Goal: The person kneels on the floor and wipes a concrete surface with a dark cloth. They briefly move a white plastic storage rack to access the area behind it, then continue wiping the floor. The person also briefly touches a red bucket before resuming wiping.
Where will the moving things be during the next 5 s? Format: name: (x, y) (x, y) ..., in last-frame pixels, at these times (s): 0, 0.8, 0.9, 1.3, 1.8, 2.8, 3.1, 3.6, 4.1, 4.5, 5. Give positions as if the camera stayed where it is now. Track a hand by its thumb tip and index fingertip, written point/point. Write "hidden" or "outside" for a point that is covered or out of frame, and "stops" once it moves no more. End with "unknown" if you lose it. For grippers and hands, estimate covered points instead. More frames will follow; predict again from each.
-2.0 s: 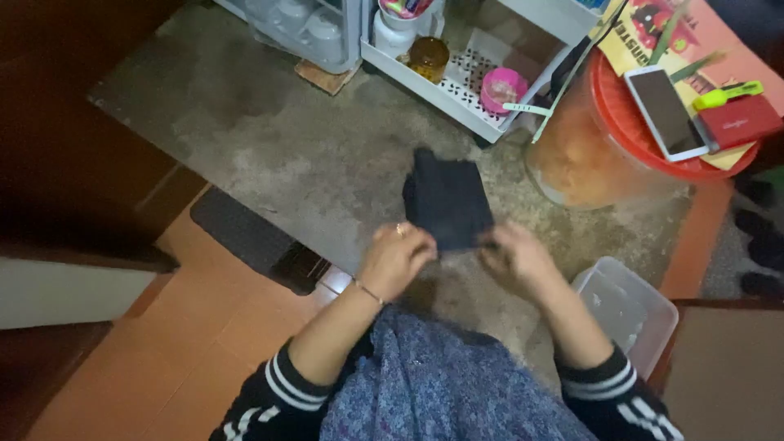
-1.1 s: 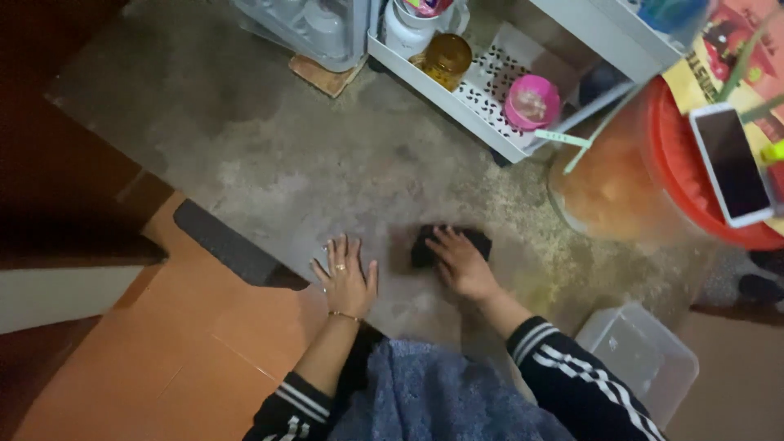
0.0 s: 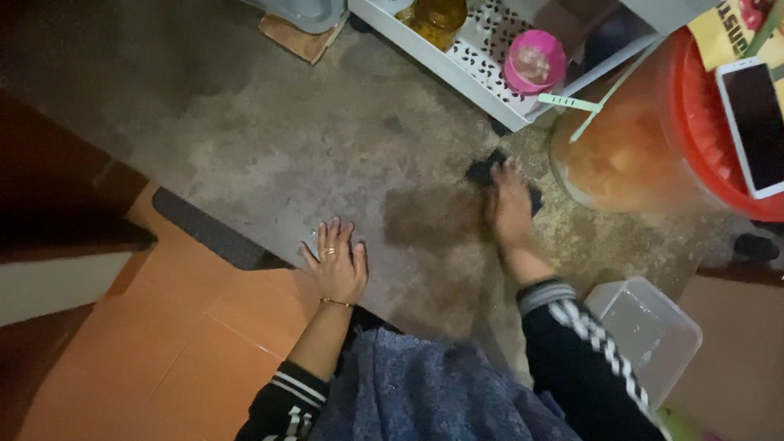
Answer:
dark cloth: (503, 184) (494, 339) (506, 325) (525, 169) (467, 321) (472, 334) (508, 251) (520, 267) (508, 294) (505, 299) (510, 304)
black cable with pale green strap: (603, 100) (603, 100) (603, 100) (603, 100) (603, 100) (603, 100) (603, 100) (603, 100) (603, 100) (603, 100) (676, 11)
left hand: (361, 244)/(351, 227) (364, 251)/(355, 227) (365, 250)/(356, 226) (360, 250)/(351, 227) (362, 249)/(354, 227) (363, 245)/(355, 226) (362, 244)/(355, 226) (359, 242)/(353, 222) (361, 238)/(345, 220) (432, 168)/(420, 147) (624, 78)/(607, 45)
right hand: (492, 193)/(494, 169) (485, 365)/(472, 337) (499, 346)/(490, 317) (508, 171)/(518, 149) (456, 346)/(446, 318) (462, 358)/(451, 331) (511, 271)/(513, 244) (508, 286)/(514, 255) (494, 313)/(497, 285) (494, 318)/(491, 291) (493, 322)/(493, 293)

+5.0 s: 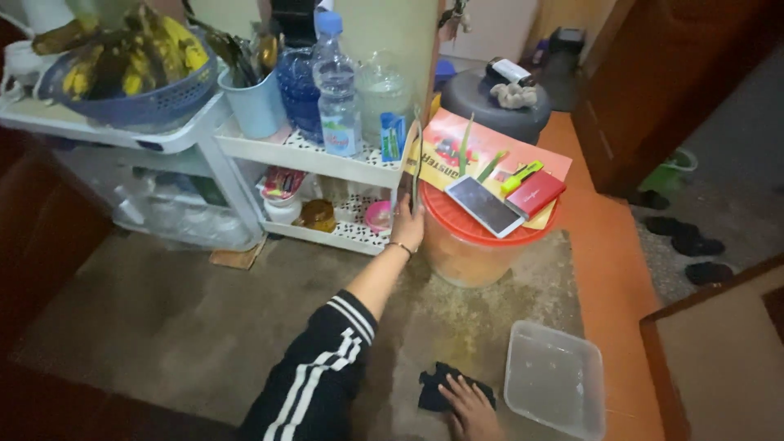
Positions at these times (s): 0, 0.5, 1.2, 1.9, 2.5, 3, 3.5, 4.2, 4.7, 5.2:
black cable with pale green strap: (416, 172) (419, 165) (459, 165) (494, 144) stops
left hand: (420, 206)/(408, 194) (418, 194)/(417, 193) (468, 181)/(470, 189) (548, 166)/(528, 167) (316, 195)/(308, 194) (321, 154)/(326, 162) (428, 201)/(423, 188) (414, 183)/(413, 170) (543, 238)/(542, 222) (558, 225)/(544, 223)

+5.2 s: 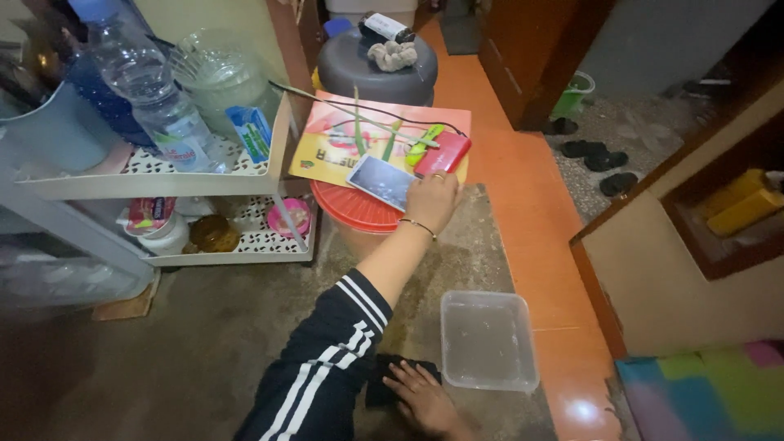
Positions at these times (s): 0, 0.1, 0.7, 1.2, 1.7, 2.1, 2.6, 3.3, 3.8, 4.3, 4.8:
white plastic storage rack: (181, 202) (181, 202) (181, 202) (190, 200) (189, 202) (197, 203) (196, 205) (192, 214) (188, 240) (175, 283) (162, 341)
left hand: (463, 184)/(450, 185) (471, 185)/(457, 186) (426, 211)/(393, 191) (197, 160)/(199, 179) (201, 171)/(206, 185) (204, 180)/(204, 187) (148, 171)/(162, 180) (160, 187)/(173, 190) (155, 219)/(167, 215) (129, 267)/(125, 282) (102, 343)/(101, 345)

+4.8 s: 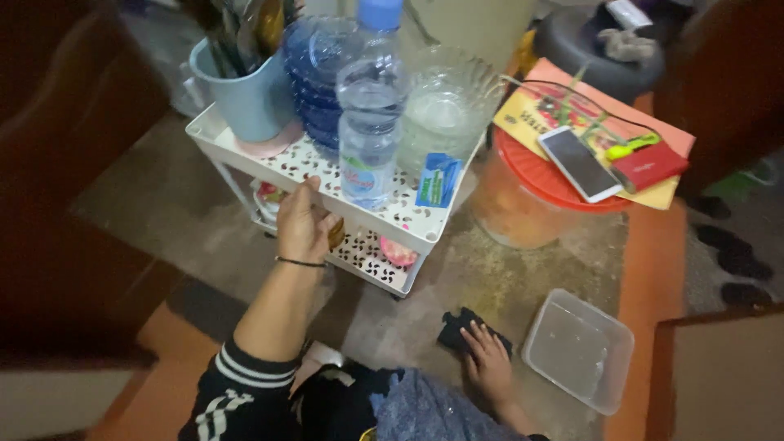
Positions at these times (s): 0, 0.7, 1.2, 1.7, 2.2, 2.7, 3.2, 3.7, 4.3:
dark cloth: (473, 336) (482, 328) (485, 267) (460, 190) (451, 182) (467, 223) (531, 298) (517, 323) (481, 348)
white plastic storage rack: (333, 206) (321, 225) (343, 171) (391, 169) (380, 165) (371, 161) (372, 153) (317, 147) (155, 176)
left hand: (315, 182)/(310, 184) (230, 188)/(237, 199) (259, 117)/(263, 119) (330, 123)/(330, 133) (338, 110)/(306, 140) (323, 120)/(291, 145) (323, 112)/(311, 127) (250, 106)/(232, 114) (274, 188)/(251, 175)
right hand: (467, 354)/(462, 330) (478, 347)/(471, 320) (489, 286)/(477, 259) (463, 175)/(452, 174) (458, 164)/(448, 164) (474, 211)/(473, 215) (546, 285)/(553, 302) (534, 309)/(531, 335) (494, 364)/(489, 348)

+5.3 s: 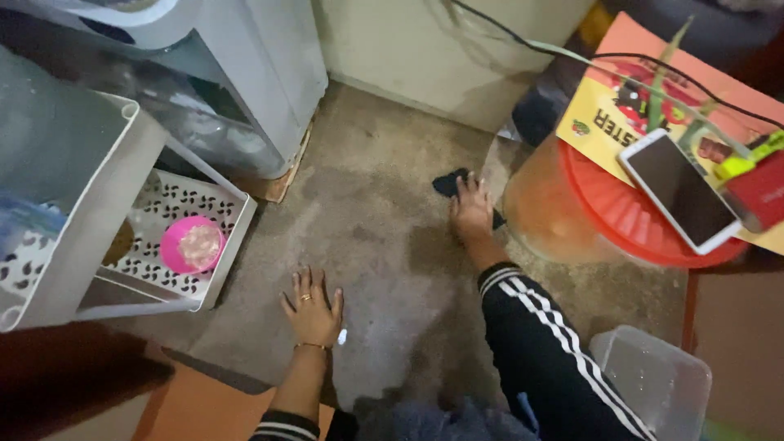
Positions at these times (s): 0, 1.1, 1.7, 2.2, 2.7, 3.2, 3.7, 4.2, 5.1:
dark cloth: (467, 197) (467, 189) (476, 154) (393, 129) (405, 233) (396, 130) (352, 164) (350, 141) (343, 139)
right hand: (454, 199)/(458, 179) (454, 199)/(460, 175) (466, 155)/(475, 139) (378, 133)/(382, 116) (412, 249)/(385, 228) (382, 139)/(384, 115) (352, 178)/(342, 163) (341, 152)/(335, 135) (325, 152)/(324, 129)

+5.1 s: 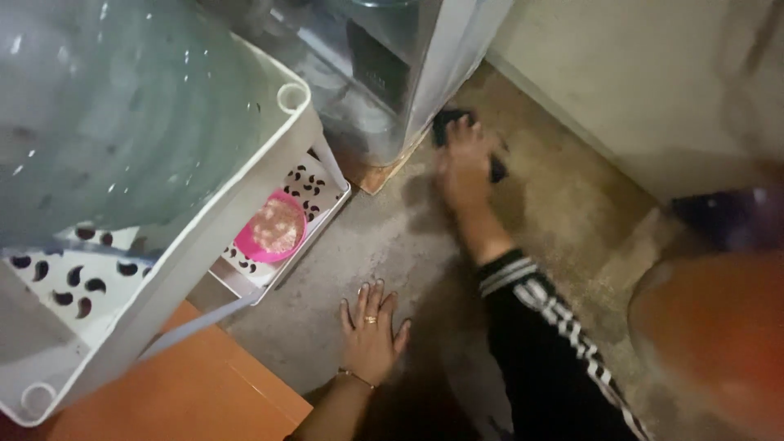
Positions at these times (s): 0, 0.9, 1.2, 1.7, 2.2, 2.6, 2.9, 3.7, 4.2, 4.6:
dark cloth: (468, 143) (499, 104) (566, 152) (641, 211) (550, 308) (605, 226) (498, 359) (491, 283) (486, 239) (486, 235)
right hand: (440, 152)/(451, 123) (485, 107)/(495, 86) (553, 156)/(564, 135) (628, 216)/(647, 207) (538, 316)/(545, 288) (590, 223)/(609, 204) (478, 382)/(478, 349) (480, 309)/(479, 278) (477, 253)/(478, 226) (472, 248)/(473, 223)

